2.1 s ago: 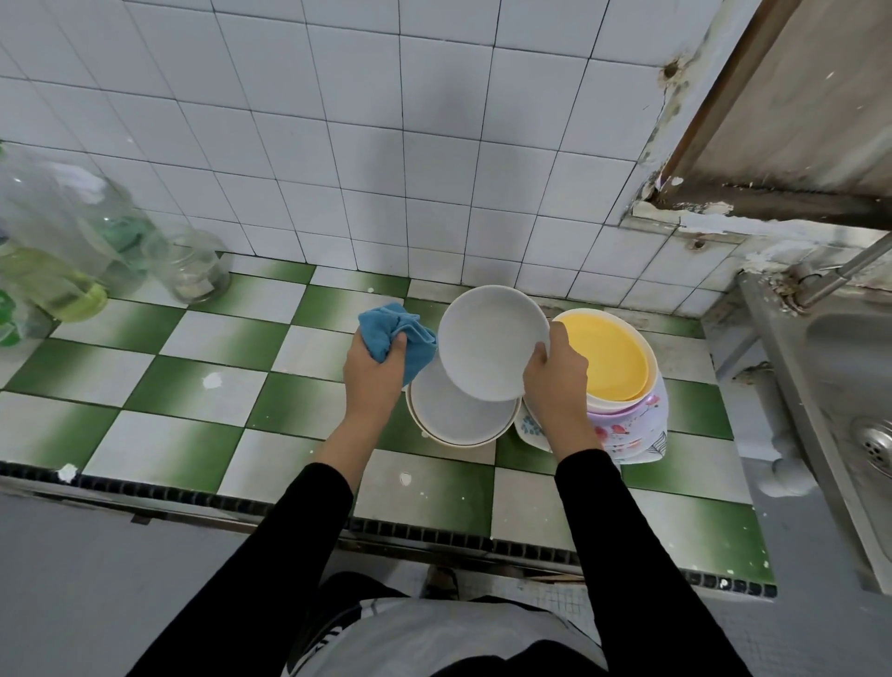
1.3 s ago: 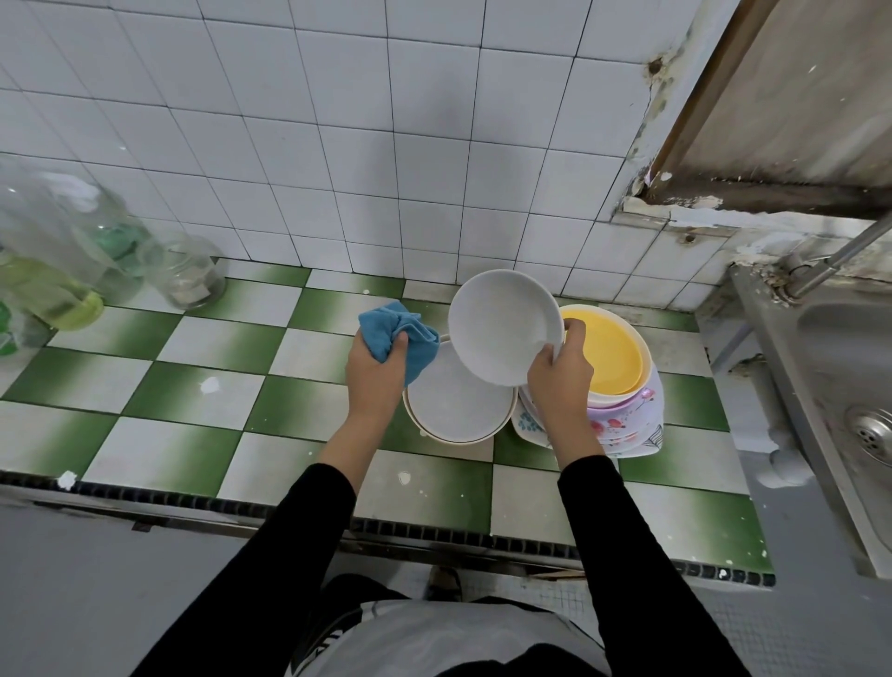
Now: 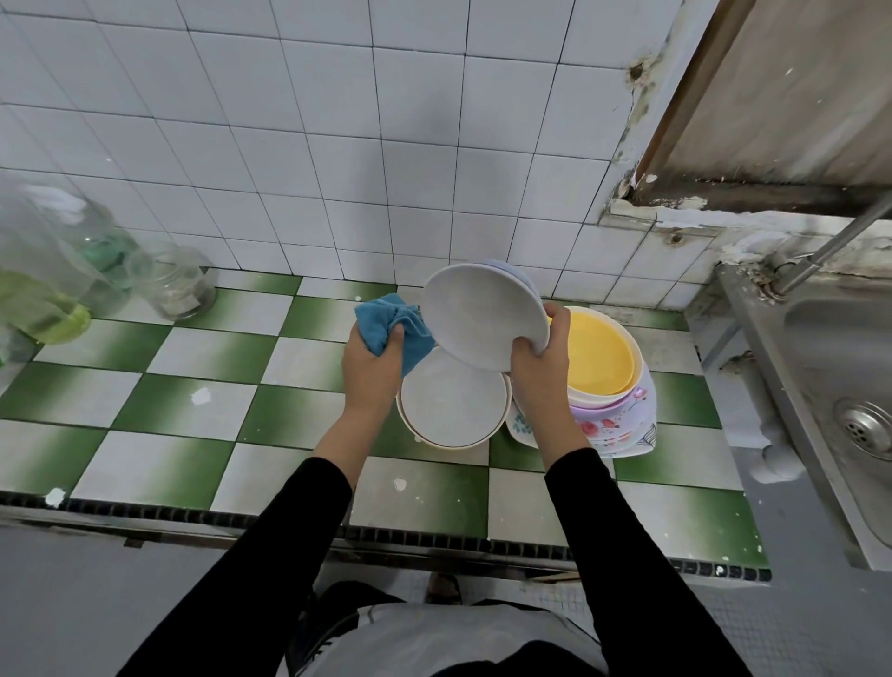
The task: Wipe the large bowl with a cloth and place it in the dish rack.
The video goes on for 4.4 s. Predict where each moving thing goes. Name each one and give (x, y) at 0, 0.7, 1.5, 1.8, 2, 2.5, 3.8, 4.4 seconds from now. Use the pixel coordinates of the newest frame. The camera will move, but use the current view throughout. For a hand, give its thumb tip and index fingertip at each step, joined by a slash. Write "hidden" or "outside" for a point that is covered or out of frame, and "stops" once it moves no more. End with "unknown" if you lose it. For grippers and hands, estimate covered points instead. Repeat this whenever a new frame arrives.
blue cloth: (393, 328) (388, 315) (497, 360) (459, 317) (480, 325) (472, 351) (489, 378) (451, 300)
large white bowl with blue stripes: (484, 315) (513, 302) (501, 326) (487, 328) (467, 331) (504, 333) (482, 340) (475, 339)
left hand: (399, 319)/(386, 313) (389, 308)/(376, 303) (518, 371)/(512, 374) (480, 349)/(472, 297) (518, 341)/(503, 303) (505, 373)/(487, 354) (496, 373)/(464, 392) (495, 319)/(458, 260)
right hand: (520, 341)/(530, 313) (515, 329)/(523, 320) (558, 303)/(525, 313) (529, 300)/(511, 316) (522, 305)/(495, 314) (554, 298)/(523, 311) (543, 298)/(508, 311) (525, 298)/(488, 304)

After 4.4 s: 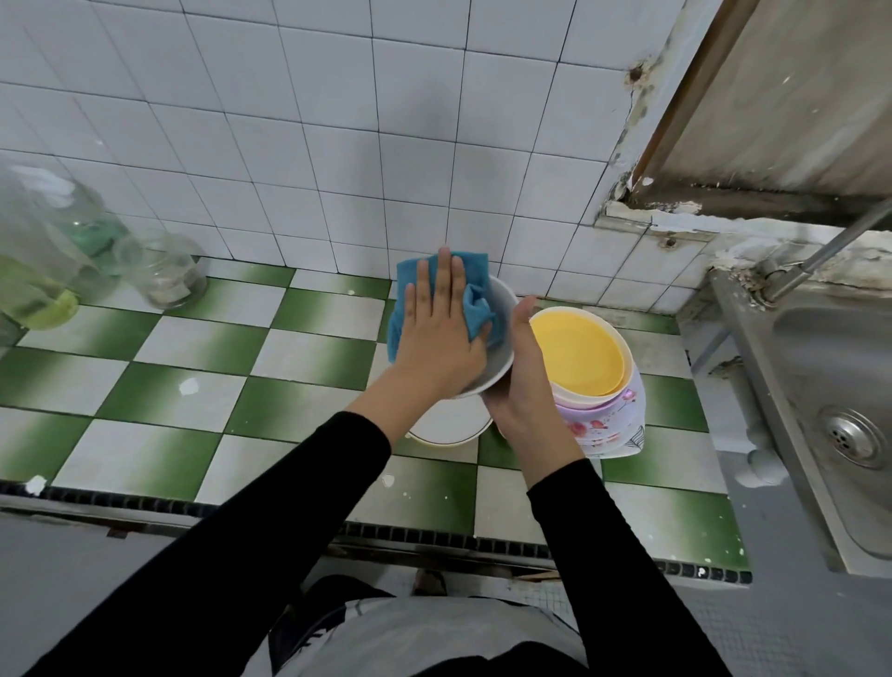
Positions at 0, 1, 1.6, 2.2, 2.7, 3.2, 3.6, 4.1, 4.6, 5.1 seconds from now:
blue cloth: (443, 296) (489, 373) (441, 308) (412, 334) (494, 290) (480, 291) (436, 300) (460, 315) (494, 304) (466, 293)
large white bowl with blue stripes: (467, 336) (489, 335) (492, 316) (491, 314) (495, 341) (496, 335) (491, 335) (503, 312) (494, 331) (510, 330)
left hand: (487, 317)/(452, 256) (507, 397)/(503, 409) (465, 307)/(457, 300) (409, 312)/(412, 314) (516, 310)/(518, 267) (499, 312)/(494, 275) (445, 272)/(464, 283) (490, 340)/(459, 283) (511, 334)/(515, 279) (496, 276)/(493, 288)
right hand: (518, 296)/(480, 301) (548, 309)/(524, 316) (546, 309)/(511, 316) (544, 302)/(528, 295) (521, 302)/(500, 296) (529, 299)/(502, 308) (549, 322)/(526, 314) (549, 322)/(524, 305) (533, 295)/(502, 289) (553, 288)/(528, 300)

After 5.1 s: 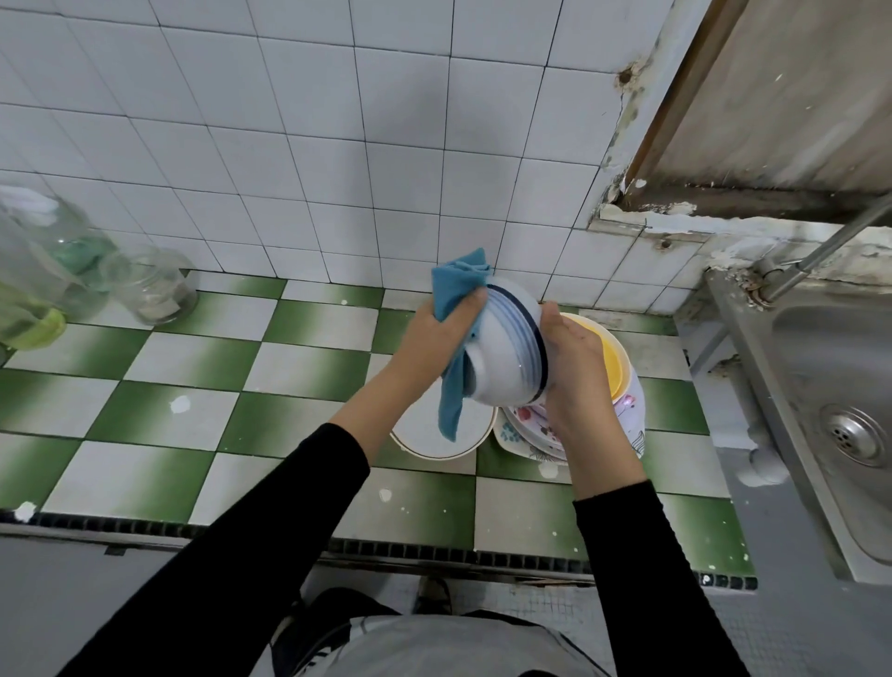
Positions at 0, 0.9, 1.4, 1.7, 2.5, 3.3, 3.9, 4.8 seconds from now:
blue cloth: (457, 307) (472, 337) (438, 329) (421, 318) (440, 309) (441, 265) (490, 336) (521, 388)
large white bowl with blue stripes: (503, 343) (506, 330) (477, 364) (484, 348) (512, 342) (506, 347) (512, 348) (524, 342)
left hand: (487, 290)/(485, 301) (498, 362)/(474, 291) (429, 342)/(434, 301) (440, 308)/(422, 301) (461, 299)/(440, 291) (448, 246)/(429, 242) (465, 333)/(499, 293) (519, 431)/(532, 387)
right hand: (546, 300)/(521, 312) (544, 313)/(516, 306) (547, 312)/(521, 344) (545, 314)/(502, 345) (553, 325)/(516, 317) (538, 329)/(489, 328) (541, 327)/(489, 328) (585, 330)/(536, 332)

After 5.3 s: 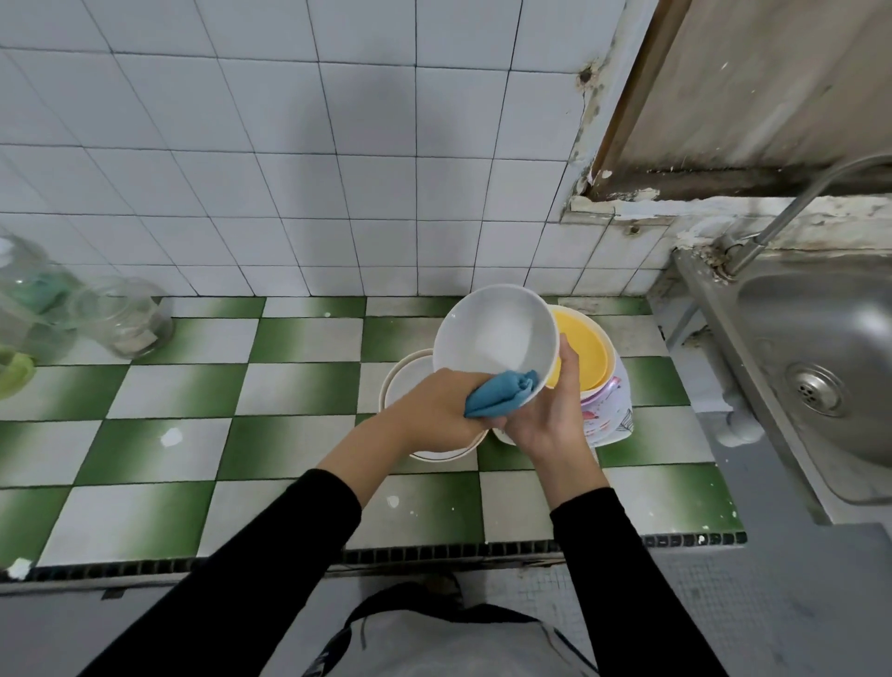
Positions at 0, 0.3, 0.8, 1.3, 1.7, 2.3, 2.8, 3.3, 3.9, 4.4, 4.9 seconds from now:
blue cloth: (500, 392) (499, 385) (633, 408) outside outside outside outside outside outside outside outside
large white bowl with blue stripes: (496, 348) (511, 356) (731, 496) outside outside outside outside outside outside outside outside
left hand: (504, 420)/(515, 393) (505, 414)/(510, 396) (651, 402)/(650, 392) outside outside outside outside outside outside outside outside
right hand: (559, 337)/(509, 339) (570, 358)/(501, 343) (821, 528)/(757, 488) outside outside outside outside outside outside outside outside

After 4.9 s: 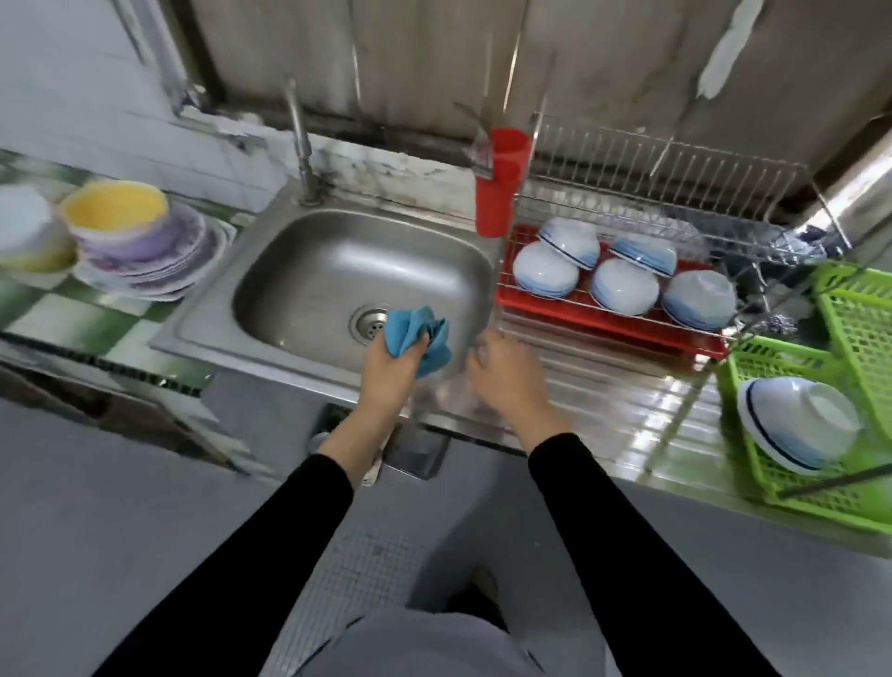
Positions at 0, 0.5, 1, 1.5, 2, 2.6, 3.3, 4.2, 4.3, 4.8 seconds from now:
blue cloth: (417, 338) (76, 384) outside outside outside outside outside outside stops
large white bowl with blue stripes: (20, 221) (20, 221) (20, 221) (20, 221) (20, 221) (20, 221) (14, 224) outside outside outside
left hand: (424, 334)/(419, 328) (84, 379)/(70, 373) outside outside outside outside outside outside stops
right hand: (472, 351)/(480, 343) (181, 362)/(198, 361) (38, 330)/(61, 320) (1, 277)/(23, 273) (0, 240)/(33, 239) (25, 228)/(66, 223) (44, 236)/(73, 219) (27, 203)/(41, 182) (22, 202)/(35, 182) (35, 207)/(45, 195)

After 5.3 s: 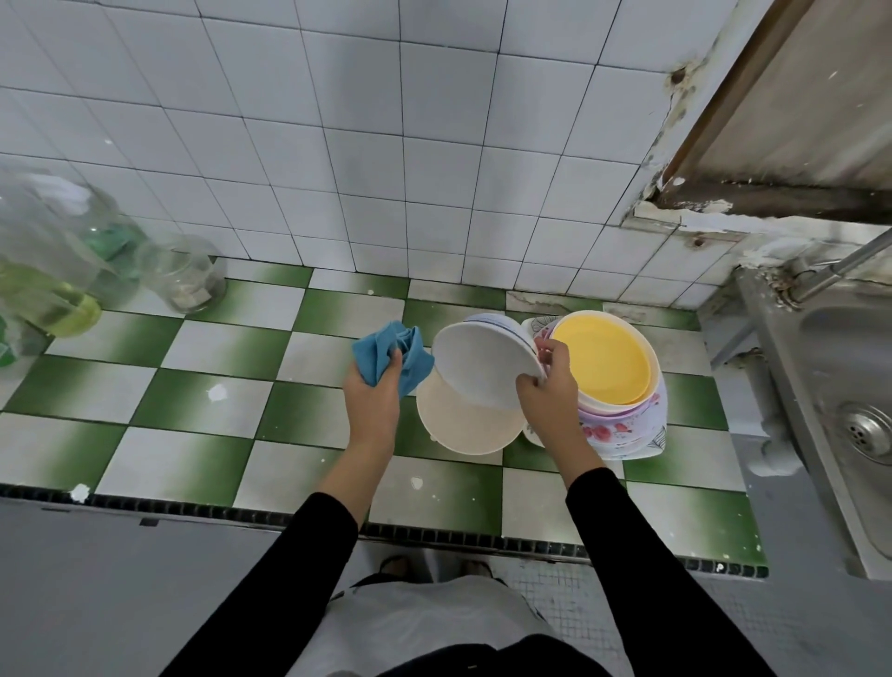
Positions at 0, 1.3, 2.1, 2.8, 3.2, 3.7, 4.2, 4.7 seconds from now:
blue cloth: (393, 355) (413, 332) (491, 348) (526, 362) (466, 337) (486, 328) (476, 388) (471, 338)
large white bowl with blue stripes: (488, 362) (504, 354) (505, 340) (496, 337) (490, 339) (460, 357) (478, 363) (453, 355)
left hand: (392, 343)/(381, 338) (430, 339)/(411, 315) (510, 378)/(493, 333) (535, 372)/(511, 399) (481, 366)/(465, 319) (505, 361)/(490, 306) (486, 396)/(480, 385) (484, 372)/(471, 311)
right hand: (521, 373)/(531, 343) (553, 334)/(530, 329) (570, 319)/(520, 316) (570, 298)/(511, 312) (557, 305)/(504, 311) (534, 319)/(487, 320) (536, 314)/(498, 328) (509, 317)/(472, 323)

